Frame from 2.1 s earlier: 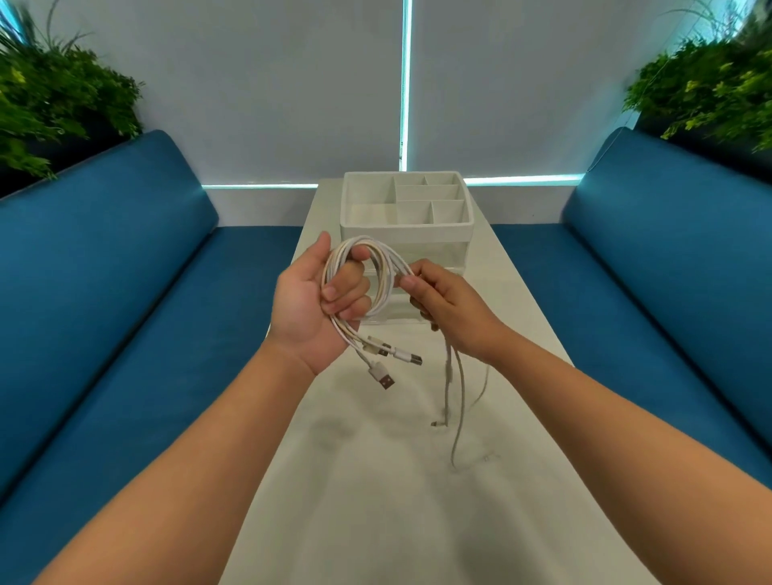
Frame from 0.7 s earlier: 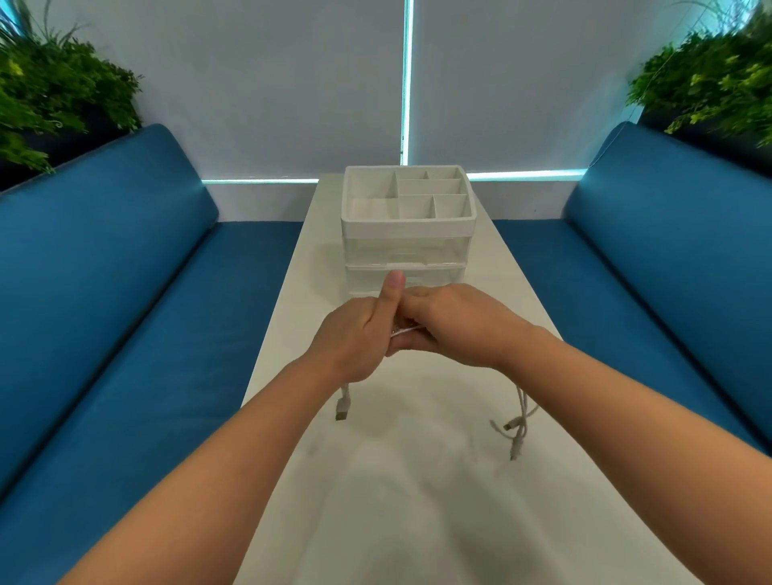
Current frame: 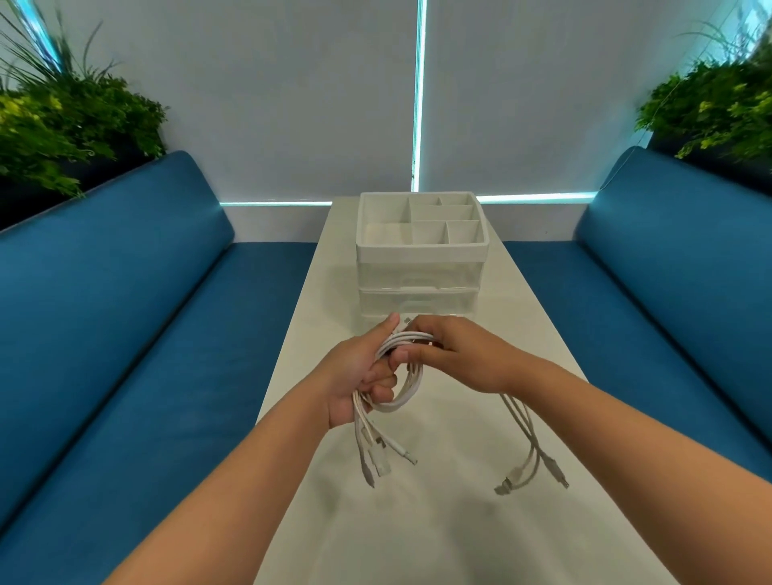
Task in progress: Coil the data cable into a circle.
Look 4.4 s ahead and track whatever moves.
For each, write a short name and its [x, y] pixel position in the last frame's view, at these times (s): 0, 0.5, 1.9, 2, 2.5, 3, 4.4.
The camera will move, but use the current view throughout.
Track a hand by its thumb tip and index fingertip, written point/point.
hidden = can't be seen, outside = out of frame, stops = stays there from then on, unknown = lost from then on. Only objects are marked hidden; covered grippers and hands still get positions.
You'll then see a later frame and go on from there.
bunch of white data cables: [396, 370] [416, 359] [419, 362] [410, 360] [388, 341] [382, 338] [377, 346]
left hand: [400, 310]/[400, 357] [407, 303]/[416, 347] [405, 315]/[414, 343] [398, 315]/[400, 343] [364, 299]/[373, 317] [362, 297]/[367, 305] [347, 312]/[358, 319]
right hand: [394, 347]/[394, 349] [410, 331]/[412, 342] [439, 366]/[451, 388] [441, 367]/[453, 388] [436, 357]/[416, 337] [424, 384]/[425, 401] [441, 399]/[424, 378]

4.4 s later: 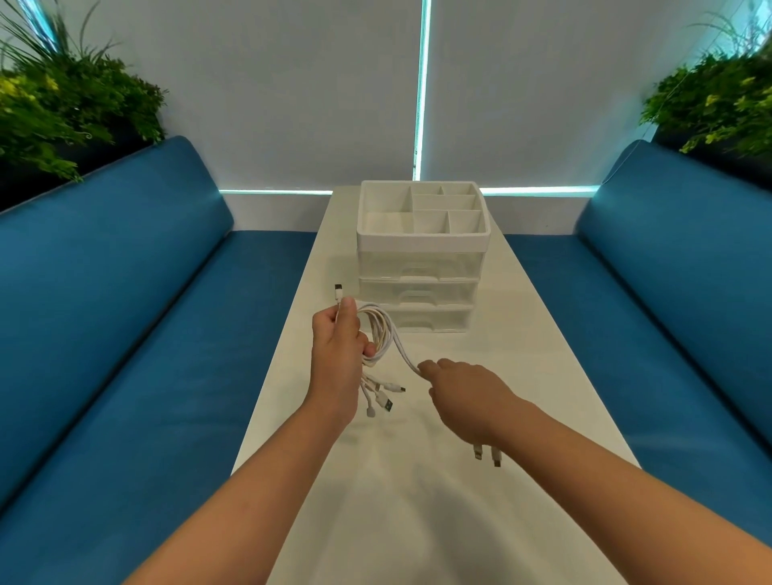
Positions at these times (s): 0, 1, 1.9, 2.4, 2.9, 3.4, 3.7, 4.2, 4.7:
bunch of white data cables: [376, 334] [387, 347] [412, 416] [429, 396] [436, 400] [434, 376] [437, 372] [435, 366] [432, 372]
left hand: [347, 298]/[358, 307] [383, 327]/[390, 323] [390, 308]/[428, 382] [429, 324]/[438, 357] [441, 368]/[444, 365] [427, 333]/[445, 346] [435, 328]/[440, 341] [433, 321]/[426, 333] [431, 330]/[417, 341]
right hand: [439, 387]/[422, 366] [393, 373]/[378, 373] [393, 400]/[426, 404] [419, 377]/[427, 389] [427, 374]/[461, 383] [444, 327]/[412, 317] [435, 342]/[428, 359] [428, 341]/[418, 357] [434, 347]/[410, 370]

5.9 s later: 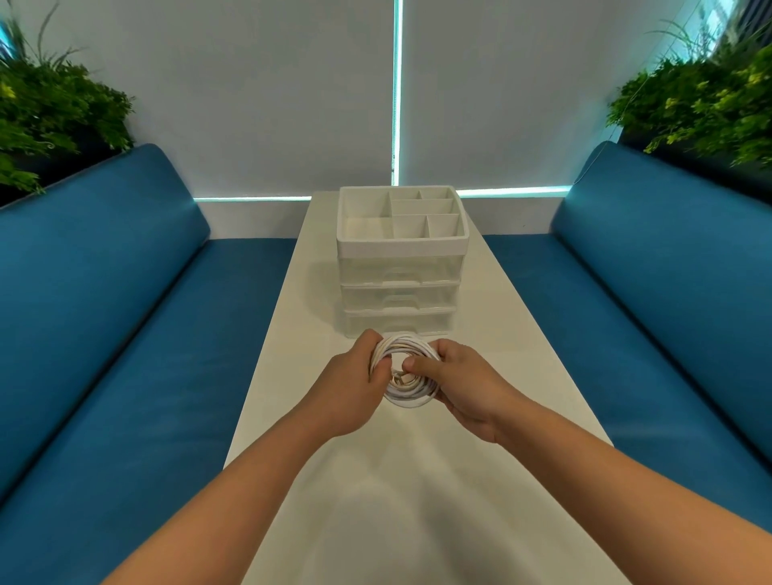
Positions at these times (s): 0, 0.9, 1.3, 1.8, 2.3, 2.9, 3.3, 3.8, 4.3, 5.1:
bunch of white data cables: [407, 370] [408, 371] [414, 362] [407, 359] [423, 345] [422, 351] [428, 344] [424, 349] [412, 347] [417, 347]
left hand: [389, 353]/[389, 355] [397, 345]/[410, 347] [397, 340]/[411, 341] [395, 335]/[407, 337] [422, 329]/[427, 312] [412, 320]/[425, 309] [415, 313]/[427, 311] [415, 323]/[429, 307] [389, 321]/[407, 295] [411, 331]/[422, 292]
right hand: [405, 363]/[403, 359] [411, 359]/[403, 357] [414, 358]/[412, 348] [408, 344]/[397, 346] [427, 331]/[403, 325] [435, 334]/[407, 337] [424, 336]/[402, 338] [409, 341]/[406, 331] [401, 338]/[391, 342] [415, 335]/[407, 328]

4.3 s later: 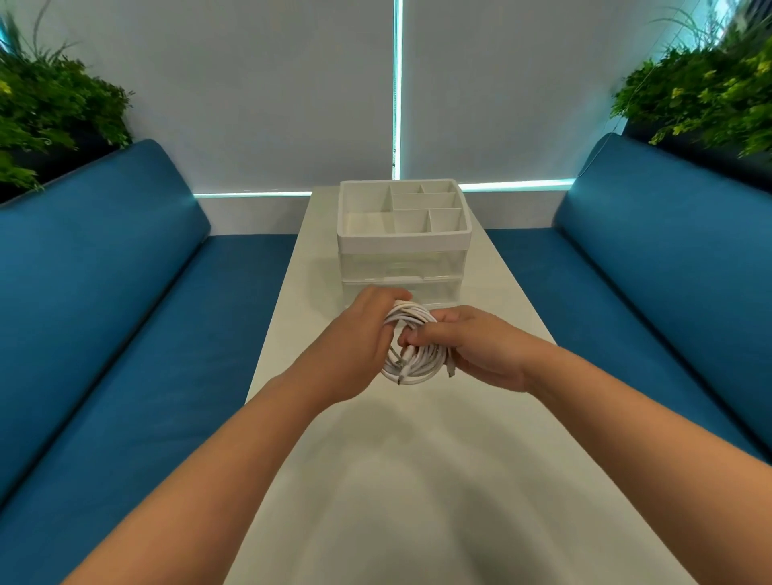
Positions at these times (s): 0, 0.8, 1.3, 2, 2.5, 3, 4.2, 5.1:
bunch of white data cables: [414, 344] [419, 344] [417, 356] [413, 366] [409, 365] [414, 350] [431, 346] [453, 349]
left hand: [390, 318]/[408, 291] [412, 328]/[424, 288] [409, 357]/[427, 302] [399, 357]/[422, 312] [401, 356]/[419, 311] [395, 333]/[431, 312] [425, 328]/[428, 297] [403, 322]/[414, 336]
right hand: [402, 335]/[392, 339] [416, 331]/[409, 325] [413, 341]/[409, 336] [420, 379]/[407, 349] [414, 370]/[398, 353] [426, 347]/[414, 357] [430, 332]/[413, 334] [443, 329]/[432, 333]

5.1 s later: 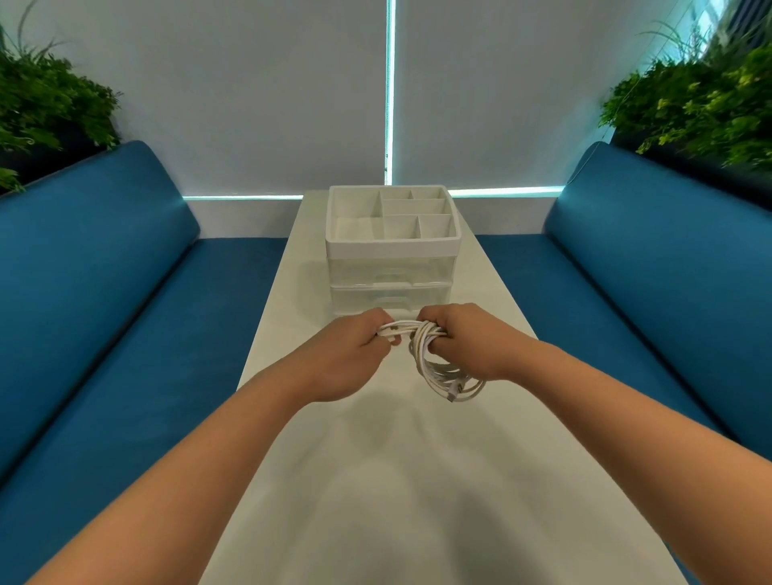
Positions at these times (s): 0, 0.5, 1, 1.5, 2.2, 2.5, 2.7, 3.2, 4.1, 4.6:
bunch of white data cables: [440, 358] [423, 348] [415, 313] [397, 310] [393, 313] [402, 334] [416, 346] [421, 338] [409, 354] [415, 349]
left hand: [390, 330]/[401, 344] [402, 318]/[389, 340] [428, 305]/[421, 293] [381, 278]/[387, 283] [387, 279]/[381, 292] [406, 300]/[404, 308] [408, 316]/[385, 335] [387, 312]/[405, 321] [379, 334]/[394, 335] [405, 327]/[412, 322]
right hand: [431, 337]/[420, 342] [419, 340]/[410, 338] [413, 289]/[408, 282] [395, 297]/[385, 288] [380, 325]/[387, 283] [397, 324]/[387, 313] [405, 322]/[406, 331] [424, 312]/[417, 327] [412, 326]/[406, 338] [418, 319]/[419, 332]

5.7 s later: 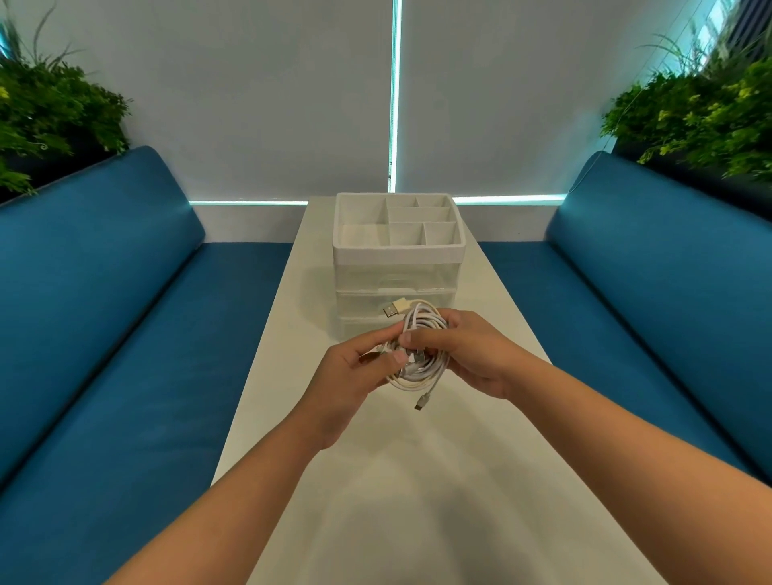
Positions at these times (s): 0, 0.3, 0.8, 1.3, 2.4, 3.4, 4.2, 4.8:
bunch of white data cables: [417, 347] [414, 346] [409, 351] [414, 341] [406, 361] [415, 368] [424, 381] [424, 378]
left hand: [402, 354]/[410, 321] [404, 345]/[410, 327] [394, 343]/[408, 340] [396, 351]/[397, 359] [408, 337]/[388, 333] [389, 316]/[408, 312] [421, 370]/[411, 345] [406, 368]/[398, 353]
right hand: [402, 344]/[395, 334] [399, 332]/[393, 331] [396, 333]/[391, 340] [401, 329]/[401, 319] [398, 365]/[401, 343] [410, 344]/[387, 328] [415, 358]/[390, 344] [397, 356]/[384, 348]

